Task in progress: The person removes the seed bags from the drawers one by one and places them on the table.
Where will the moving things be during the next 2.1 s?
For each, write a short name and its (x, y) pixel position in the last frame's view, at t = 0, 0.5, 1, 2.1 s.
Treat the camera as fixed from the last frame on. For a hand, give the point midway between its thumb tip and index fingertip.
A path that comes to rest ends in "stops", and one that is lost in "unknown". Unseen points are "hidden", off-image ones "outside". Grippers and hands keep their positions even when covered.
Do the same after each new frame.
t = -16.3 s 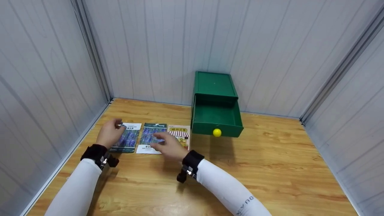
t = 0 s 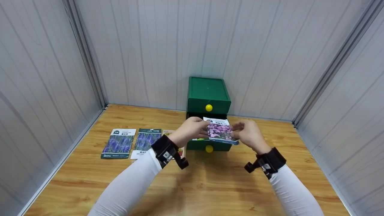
pink flower seed packet: (220, 130) (228, 130) (233, 128) (247, 133)
left hand: (206, 122) (217, 123) (220, 124) (235, 132)
right hand: (230, 129) (238, 128) (244, 127) (255, 131)

